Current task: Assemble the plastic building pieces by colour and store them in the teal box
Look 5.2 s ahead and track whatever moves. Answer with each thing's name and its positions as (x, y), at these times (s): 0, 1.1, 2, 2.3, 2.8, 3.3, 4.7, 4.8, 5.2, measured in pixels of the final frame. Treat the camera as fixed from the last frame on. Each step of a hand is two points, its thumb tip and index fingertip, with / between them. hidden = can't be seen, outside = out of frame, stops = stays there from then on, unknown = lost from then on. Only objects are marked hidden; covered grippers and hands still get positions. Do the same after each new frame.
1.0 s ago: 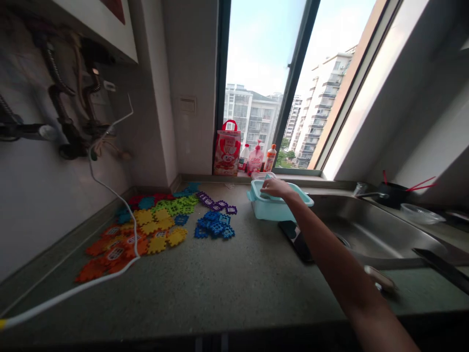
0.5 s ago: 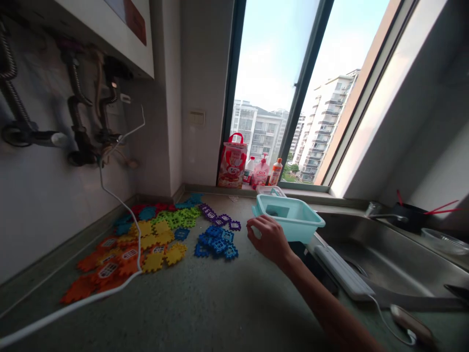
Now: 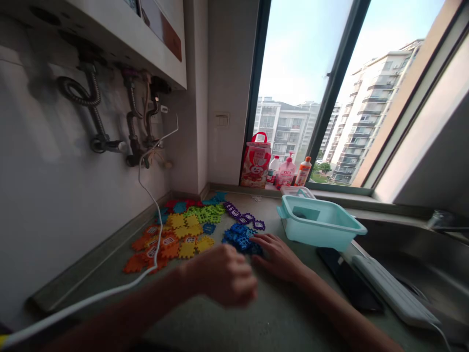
stack of blue building pieces: (247, 238) (264, 237) (263, 235) (262, 238) (270, 235) (261, 248) (268, 246) (268, 247) (268, 243)
stack of blue building pieces: (234, 237) (249, 244) (246, 250) (247, 250) (251, 254) (243, 248) stops
left hand: (246, 271)/(242, 266) (261, 261)/(258, 240) (242, 235)/(237, 238) (248, 248)/(253, 238) (257, 268)/(260, 250) (246, 258)/(246, 246) (251, 255)/(250, 243) (251, 257)/(250, 244) (250, 253)/(250, 241)
right hand: (256, 257)/(250, 239) (271, 243)/(267, 235) (268, 237)/(265, 231) (271, 245)/(261, 236) (272, 243)/(271, 237) (262, 259)/(260, 249) (271, 254)/(268, 245) (271, 254)/(268, 243) (271, 249)/(267, 240)

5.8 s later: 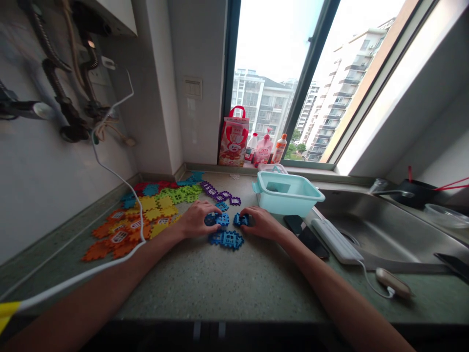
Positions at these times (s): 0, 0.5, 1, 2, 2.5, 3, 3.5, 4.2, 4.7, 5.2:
stack of blue building pieces: (242, 220) (243, 221) (243, 220) (235, 236) (237, 229) (237, 236) (242, 226) (243, 225) (250, 206) (269, 182)
stack of blue building pieces: (218, 220) (210, 219) (210, 219) (210, 218) (215, 227) (216, 235) stops
blue building piece: (222, 206) (222, 206) (222, 206) (222, 206) (222, 206) (222, 206) (211, 211) (217, 229) hidden hidden
left hand: (220, 225)/(222, 215) (207, 223)/(210, 213) (202, 224)/(212, 212) (206, 225)/(212, 213) (210, 234)/(217, 220) (216, 227)/(220, 218) (212, 218)/(211, 214) (211, 242)/(222, 219) (214, 243)/(217, 229) (213, 244)/(216, 229)
right hand: (243, 227)/(240, 218) (244, 227)/(241, 219) (244, 227)/(241, 219) (233, 247)/(230, 235) (239, 238)/(238, 226) (235, 245)/(238, 235) (245, 235)/(244, 226) (245, 234)/(244, 225) (252, 215)/(252, 208) (267, 187)/(270, 184)

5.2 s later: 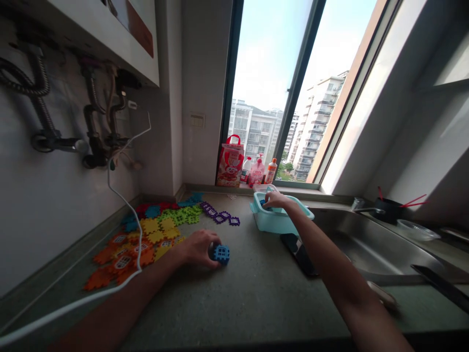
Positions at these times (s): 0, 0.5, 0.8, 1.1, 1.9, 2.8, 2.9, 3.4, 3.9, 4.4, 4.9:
stack of blue building pieces: (221, 254) (220, 253) (221, 252) (221, 251) (223, 255) (240, 235) (254, 218) (266, 201) stops
left hand: (218, 265)/(220, 250) (217, 266)/(220, 250) (218, 265)/(220, 249) (220, 265)/(221, 249) (219, 267)/(220, 250) (221, 257)/(228, 222) (219, 252)/(226, 221) (218, 252)/(223, 229) (219, 254)/(223, 235) (222, 253)/(223, 236) (224, 253)/(223, 237)
right hand: (264, 207)/(266, 204) (263, 208)/(264, 208) (251, 207)/(249, 203) (227, 270)/(219, 247) (228, 266)/(215, 250) (243, 242)/(234, 227) (256, 226)/(250, 211) (265, 203)/(264, 198) (262, 207)/(262, 197) (243, 227)/(241, 221) (234, 245)/(231, 231)

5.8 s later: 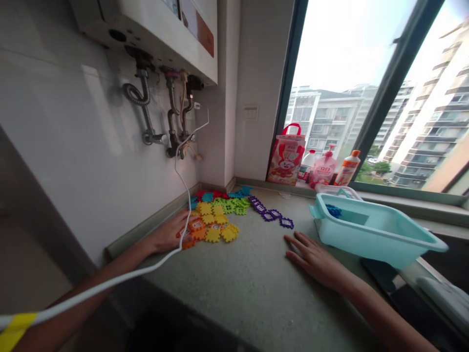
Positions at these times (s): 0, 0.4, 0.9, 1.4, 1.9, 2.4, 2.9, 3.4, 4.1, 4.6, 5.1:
stack of yellow building pieces: (229, 233) (229, 233) (229, 233) (257, 233) (269, 245) (273, 247) (301, 247) (277, 250) (294, 246) (275, 253) (282, 255)
pile of orange building pieces: (189, 231) (195, 232) (228, 239) (223, 249) (216, 242) (222, 248) (231, 241) stops
yellow building piece: (213, 235) (213, 235) (213, 235) (213, 235) (213, 235) (252, 255) (279, 253) hidden hidden hidden hidden
yellow building piece: hidden hidden hidden hidden hidden hidden hidden (240, 216) (275, 253) hidden hidden
left hand: (193, 237)/(198, 217) (203, 241)/(207, 222) (234, 249)/(236, 227) (232, 256)/(247, 232) (235, 254)/(241, 237) (238, 274)/(251, 255) (273, 262)/(278, 249) (247, 222)/(244, 217) (276, 266)/(277, 256) (218, 216)/(228, 209) (229, 211)/(229, 203)
right hand: (287, 253)/(285, 237) (289, 254)/(286, 238) (277, 267)/(271, 239) (258, 242)/(251, 227) (276, 256)/(266, 242) (272, 253)/(271, 242) (297, 253)/(294, 246) (279, 262)/(274, 252) (295, 253)/(290, 244) (275, 263)/(272, 253) (286, 264)/(281, 254)

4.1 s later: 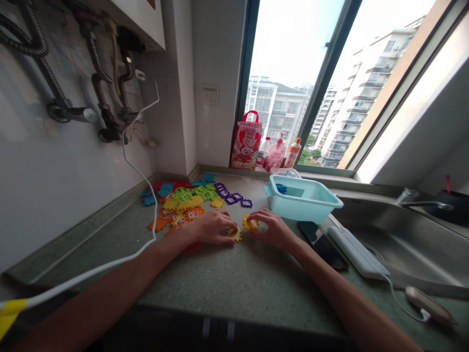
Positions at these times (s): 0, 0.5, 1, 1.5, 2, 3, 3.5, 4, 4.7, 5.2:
stack of yellow building pieces: (250, 224) (234, 234) (240, 234) (241, 233) (246, 228) (231, 233) (239, 232) (241, 231) (233, 227) (245, 221)
yellow building piece: hidden (191, 203) (190, 198) (196, 201) (211, 208) hidden hidden hidden hidden hidden
yellow building piece: hidden hidden hidden hidden hidden (199, 199) (197, 200) (215, 206) hidden hidden
yellow building piece: (218, 203) (218, 203) (218, 203) (218, 203) (218, 203) (218, 203) (218, 203) (218, 203) (219, 203) (225, 214)
left hand: (236, 244)/(237, 235) (179, 209)/(190, 199) (191, 202)/(191, 194) (198, 208)/(196, 200) (213, 217)/(214, 202) (205, 201)/(200, 198) (200, 203)/(195, 197) (218, 213)/(218, 201) (217, 206)/(222, 202) (222, 218)/(224, 219)
right hand: (251, 230)/(247, 223) (235, 242)/(232, 234) (244, 241)/(240, 233) (244, 242)/(240, 233) (249, 235)/(245, 227) (234, 244)/(230, 230) (241, 243)/(240, 231) (243, 241)/(240, 229) (234, 235)/(232, 223) (245, 230)/(243, 217)

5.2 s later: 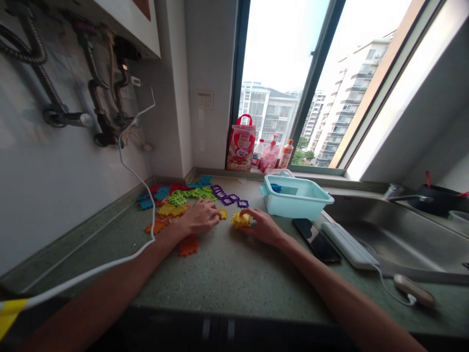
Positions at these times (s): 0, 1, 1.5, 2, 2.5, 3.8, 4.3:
stack of yellow building pieces: (242, 220) (238, 224) (243, 223) (246, 216) (234, 226) (235, 226) (237, 224)
yellow building piece: (174, 210) (179, 209) (177, 208) (234, 232) hidden hidden hidden
yellow building piece: (164, 209) (164, 209) (164, 209) (164, 209) (164, 209) (165, 200) (236, 221)
left hand: (220, 219)/(222, 219) (183, 213)/(179, 208) (181, 210)/(173, 204) (234, 239)/(236, 228) (170, 198)/(166, 201) (173, 203)/(166, 195) (233, 227)/(237, 218)
right hand: (242, 229)/(240, 217) (239, 235)/(237, 220) (245, 234)/(243, 219) (248, 226)/(247, 211) (237, 236)/(234, 221) (239, 239)/(234, 223) (237, 235)/(236, 223)

